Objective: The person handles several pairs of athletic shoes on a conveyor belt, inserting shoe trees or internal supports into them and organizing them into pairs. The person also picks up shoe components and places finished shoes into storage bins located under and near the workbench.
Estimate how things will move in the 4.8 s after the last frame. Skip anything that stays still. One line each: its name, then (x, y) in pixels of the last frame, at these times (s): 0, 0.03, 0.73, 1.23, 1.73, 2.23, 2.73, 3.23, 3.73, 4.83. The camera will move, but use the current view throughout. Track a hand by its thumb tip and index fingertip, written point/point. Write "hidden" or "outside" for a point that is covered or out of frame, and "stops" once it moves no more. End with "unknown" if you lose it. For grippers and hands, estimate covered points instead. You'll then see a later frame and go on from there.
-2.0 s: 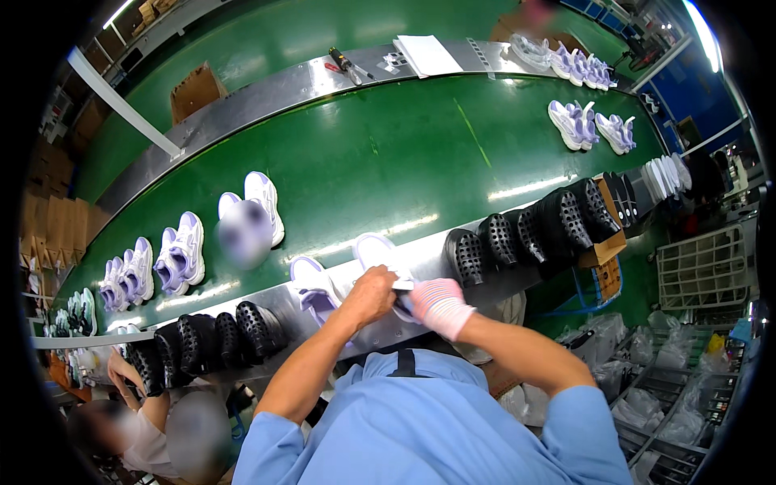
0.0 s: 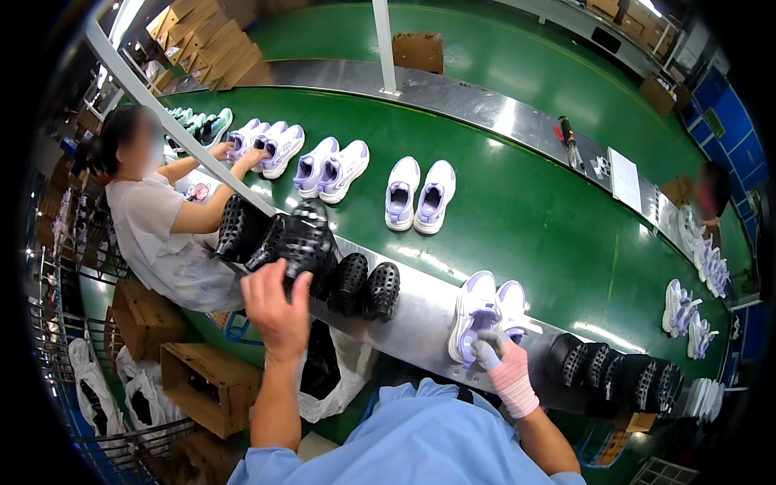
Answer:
white and lavender sneaker: (474, 315) (475, 316) (484, 310) (473, 314) (469, 307) (464, 310) (470, 308) (475, 309) (455, 315) (443, 341)
black perforated shoe tree: (304, 240) (322, 245) (466, 356) (480, 339) hidden hidden hidden hidden hidden hidden
left hand: (313, 279)/(293, 264) (331, 285)/(312, 271) (469, 329)/(465, 315) (475, 315)/(473, 309) (468, 309)/(461, 307) (442, 326)/(453, 298) (440, 319)/(444, 300) (464, 336)/(474, 326) (439, 355)/(447, 348) (414, 343)/(436, 316)
right hand: (477, 343)/(476, 334) (472, 339)/(470, 328) (462, 380)/(487, 381) (489, 355)/(495, 360) (464, 330)/(471, 329) (456, 328)/(469, 331) (452, 330)/(447, 313) (493, 302)/(483, 305) (480, 311)/(480, 317) (458, 360)/(458, 355)

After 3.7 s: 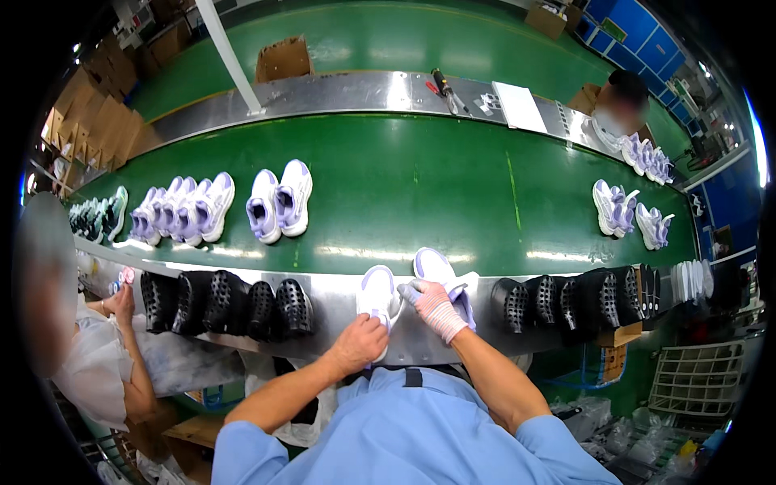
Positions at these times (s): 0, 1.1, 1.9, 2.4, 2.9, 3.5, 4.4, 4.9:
white and lavender sneaker: (377, 303) (368, 335) (384, 331) (364, 294) stops
white and lavender sneaker: (444, 279) (444, 279) (444, 279) (444, 279) (437, 287) (431, 299) (432, 296) (424, 298)
left hand: (378, 347)/(383, 338) (346, 345)/(354, 313) (360, 354)/(355, 342) (361, 319)/(357, 310) (423, 324)/(413, 314) (419, 316)/(410, 323) (409, 316)/(402, 319) (404, 314)/(401, 319)
right hand: (400, 291)/(405, 296) (387, 349)/(387, 344) (386, 330)/(395, 316) (377, 325)/(393, 330) (436, 324)/(451, 321) (416, 324)/(426, 321) (433, 288)/(425, 306) (423, 316)/(422, 321)

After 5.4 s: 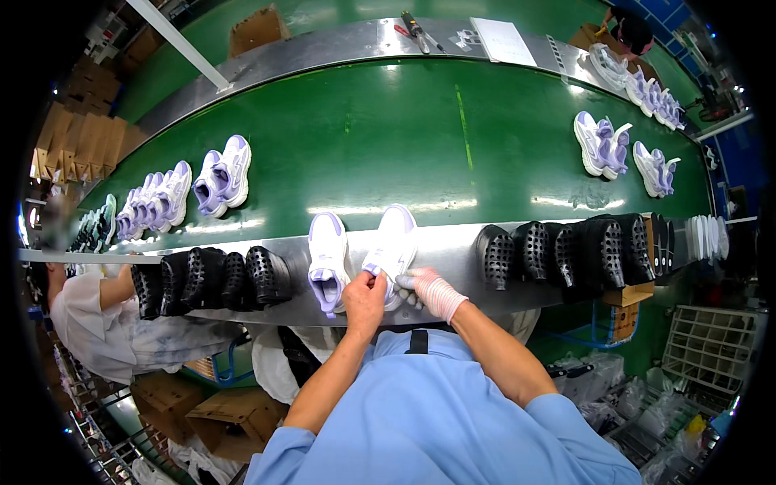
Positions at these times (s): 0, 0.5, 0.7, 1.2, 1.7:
left hand: (384, 274)/(380, 280) (377, 281)/(372, 274) (376, 278)/(373, 271) (386, 295)/(375, 294) (361, 277)/(367, 283)
right hand: (395, 278)/(397, 289) (392, 293)/(411, 295) (387, 289)/(405, 293) (376, 304)/(383, 304) (395, 280)/(393, 274)

